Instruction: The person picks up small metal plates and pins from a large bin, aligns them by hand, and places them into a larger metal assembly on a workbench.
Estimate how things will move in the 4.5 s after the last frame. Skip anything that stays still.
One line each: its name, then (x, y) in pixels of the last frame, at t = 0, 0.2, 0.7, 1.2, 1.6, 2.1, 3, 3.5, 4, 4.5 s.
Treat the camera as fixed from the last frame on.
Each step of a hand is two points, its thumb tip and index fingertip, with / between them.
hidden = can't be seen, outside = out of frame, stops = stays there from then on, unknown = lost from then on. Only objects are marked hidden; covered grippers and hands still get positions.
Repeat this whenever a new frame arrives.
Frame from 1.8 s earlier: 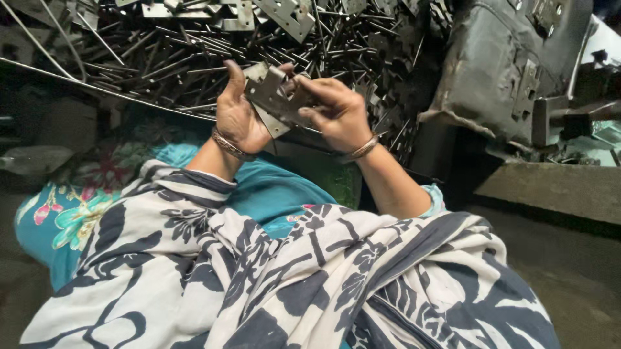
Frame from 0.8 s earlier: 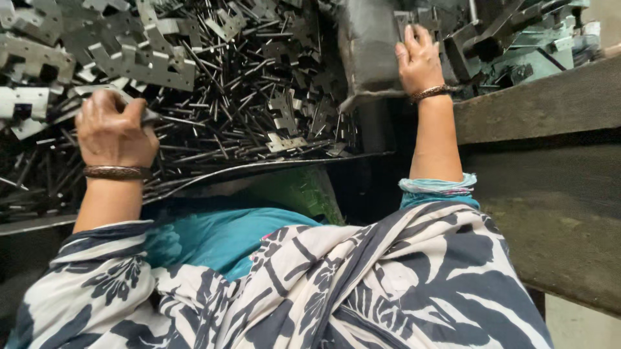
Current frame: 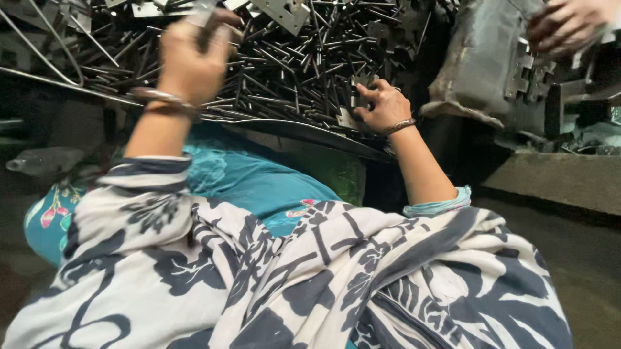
notched metal hinge plate: (204, 19) (273, 62) (233, 57) (319, 50) (542, 35) (529, 67) hidden hidden hidden hidden
notched metal hinge plate: (364, 93) (366, 87) (403, 31) (324, 53) (544, 36) (532, 68) hidden hidden hidden hidden
steel hinge pin: hidden hidden (243, 54) (320, 31) hidden hidden hidden hidden hidden hidden
notched metal hinge plate: hidden hidden hidden hidden (272, 2) (167, 37) (246, 92) (192, 41) (310, 56) (602, 52)
notched metal hinge plate: hidden hidden hidden hidden hidden (353, 114) (388, 101) (374, 46) (316, 54) (604, 53)
left hand: (223, 42)/(229, 33) (274, 60)/(276, 58) (240, 30)/(246, 15) (304, 31)/(316, 41) (272, 31)/(280, 6) (194, 21)/(197, 17) (242, 89)/(240, 90) (192, 9)/outside (316, 67)/(310, 41) (214, 25)/(219, 12)
right hand: (355, 114)/(358, 88) (360, 96)/(363, 86) (422, 32)/(437, 14) (339, 93)/(327, 53) (520, 65)/(552, 29) (367, 118)/(376, 97) (414, 83)/(392, 94) (377, 68)/(385, 34) (330, 74)/(332, 25) (598, 60)/outside

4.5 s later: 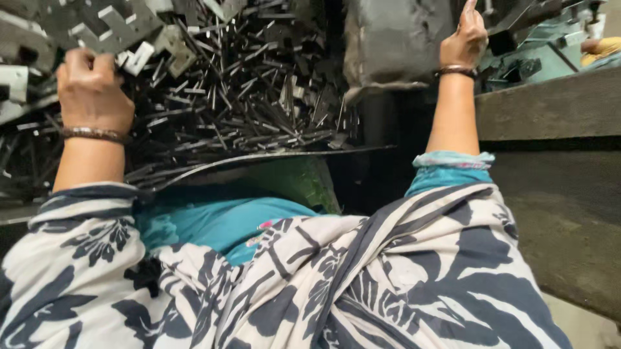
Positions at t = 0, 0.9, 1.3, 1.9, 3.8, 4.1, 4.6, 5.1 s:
notched metal hinge plate: (97, 53) outside hidden hidden (446, 31) (418, 33) stops
notched metal hinge plate: hidden (262, 99) (255, 78) (214, 79) (448, 30) (421, 32) stops
notched metal hinge plate: hidden (105, 114) (117, 123) (132, 135) (124, 139) (165, 139) (72, 137) (188, 130)
left hand: (112, 89)/(111, 75) outside (143, 93)/(112, 73) unknown
right hand: (469, 19)/outside (291, 85)/(289, 77) (297, 58)/(275, 44) (236, 94)/(232, 58) (450, 27)/(448, 20) (315, 100)/(313, 78) (290, 138)/(284, 130) (305, 127)/(289, 124)

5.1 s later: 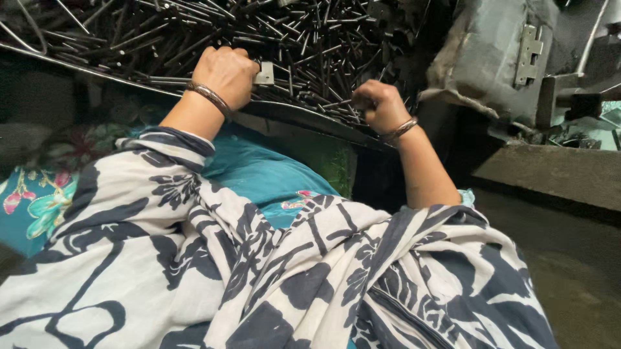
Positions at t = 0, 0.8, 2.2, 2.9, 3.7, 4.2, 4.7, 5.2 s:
notched metal hinge plate: (250, 72) (164, 43) (585, 39) hidden hidden hidden hidden hidden
notched metal hinge plate: hidden hidden outside (207, 7) (212, 11) (239, 53) (146, 3) (229, 46)
notched metal hinge plate: hidden hidden hidden hidden (406, 116) (385, 60) (363, 32) (330, 29)
steel hinge pin: hidden hidden hidden hidden hidden hidden (209, 15) (248, 61)
left hand: (244, 78)/(245, 76) (180, 18)/(177, 10) outside (188, 34)/(186, 2) (212, 40)/(213, 17) (229, 55)/(225, 52) outside (231, 29)/(253, 8)
right hand: (366, 112)/(352, 102) (351, 111)/(335, 102) (583, 32)/(602, 19) (398, 112)/(419, 112) (416, 118)/(420, 107) (395, 81)/(397, 51) (366, 45)/(379, 15) (328, 50)/outside

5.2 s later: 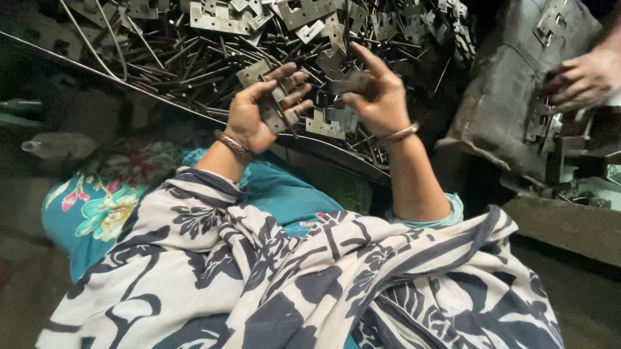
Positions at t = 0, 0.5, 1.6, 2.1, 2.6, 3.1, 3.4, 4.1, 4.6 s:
notched metal hinge plate: (269, 95) (398, 62) (532, 105) (532, 105) (532, 105) (532, 105) (532, 105) hidden hidden
notched metal hinge plate: (351, 85) (401, 64) (535, 106) (535, 106) (535, 106) (535, 106) (535, 106) hidden hidden
notched metal hinge plate: hidden hidden (181, 14) (252, 47) (315, 70) (581, 106) (553, 103) hidden hidden
notched metal hinge plate: hidden hidden hidden (393, 83) (321, 79) (583, 107) (555, 104) hidden hidden
notched metal hinge plate: hidden hidden hidden hidden hidden (305, 20) (283, 9) (287, 35) (283, 45)
notched metal hinge plate: hidden hidden hidden hidden hidden hidden hidden (368, 81) (386, 61)
left hand: (270, 81)/(289, 67) (294, 51)/(300, 25) outside (240, 30)/(242, 27) (295, 41)/(322, 52) (308, 55)/(300, 41) (302, 6)/(306, 11) (275, 44)/(277, 40) (300, 21)/(310, 16)
right hand: (348, 100)/(356, 49) (404, 92)/(410, 61) (321, 137)/(312, 125) (408, 87)/(422, 80) (317, 113)/(325, 71) (569, 121)/(594, 98) (435, 74)/(453, 47) (366, 85)/(367, 76) (380, 62)/(408, 23)

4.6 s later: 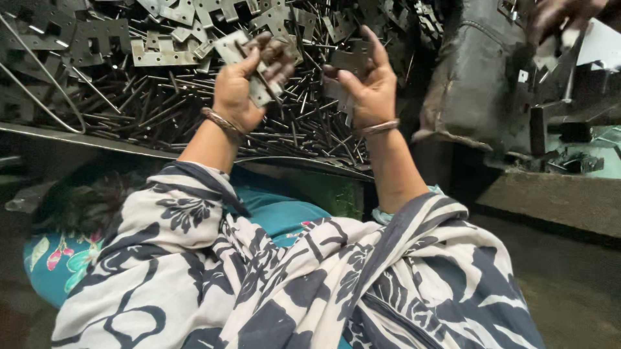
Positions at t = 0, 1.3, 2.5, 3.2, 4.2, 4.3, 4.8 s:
notched metal hinge plate: (249, 68) (499, 82) hidden hidden hidden hidden hidden
notched metal hinge plate: (347, 73) (502, 84) hidden hidden hidden hidden hidden
notched metal hinge plate: hidden (229, 30) (321, 68) (487, 87) stops
notched metal hinge plate: hidden (346, 111) (326, 66) (490, 88) stops
notched metal hinge plate: hidden hidden hidden (268, 33) (271, 49) (239, 65) (325, 69)
notched metal hinge plate: hidden hidden hidden hidden (370, 88) (372, 94) (331, 67)
left hand: (257, 46)/(266, 40) outside (311, 47)/(321, 59) (275, 49)/(271, 32) (276, 65)/(281, 60) (257, 38)/(265, 39) (328, 69)/(329, 70)
right hand: (342, 74)/(364, 34) (346, 123)/(345, 93) (341, 94)/(343, 51) (377, 74)/(371, 49) (365, 95)/(370, 79) (367, 89)/(373, 77) (337, 92)/(340, 56)

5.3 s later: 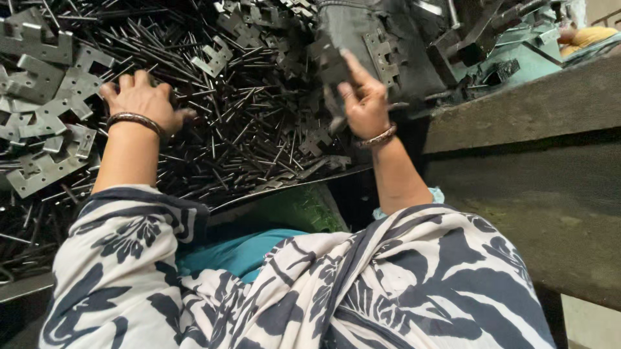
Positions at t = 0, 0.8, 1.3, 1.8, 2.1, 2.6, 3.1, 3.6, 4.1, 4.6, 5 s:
notched metal hinge plate: (330, 66) (407, 47) hidden hidden hidden hidden hidden hidden hidden hidden hidden
notched metal hinge plate: (333, 68) (409, 47) hidden hidden hidden hidden hidden hidden hidden hidden hidden
notched metal hinge plate: hidden (88, 129) (118, 137) (93, 148) (101, 215) (246, 97) (353, 62) (327, 79) stops
notched metal hinge plate: hidden (276, 39) (239, 82) (243, 129) (101, 213) (249, 98) (355, 61) (329, 79) stops
steel hinge pin: hidden hidden hidden (163, 127) (178, 177) hidden hidden hidden hidden hidden hidden
notched metal hinge plate: hidden hidden hidden hidden hidden (53, 154) (75, 136) (31, 198) (176, 145) (181, 177) (207, 134)
notched metal hinge plate: hidden hidden hidden hidden hidden hidden hidden (320, 134) (288, 120) (187, 172) (210, 131)
left hand: (190, 107)/(163, 87) (91, 100)/(103, 106) (148, 134)/(145, 130) (143, 144)/(134, 142) (143, 164)/(157, 148) (71, 149)/(27, 161) (83, 153)/(74, 146) outside/(8, 172) (180, 148)/(181, 146) (164, 153)/(195, 144) (56, 125)/(24, 131)
right hand: (344, 87)/(350, 53) (282, 70)/(282, 36) (285, 65)/(282, 54) (283, 129)/(279, 110) (221, 160)/(205, 130) (319, 83)/(312, 58) (375, 47)/(369, 34) (330, 142)/(316, 129) (290, 111)/(286, 104) (207, 185)/(184, 191) (232, 147)/(214, 114)

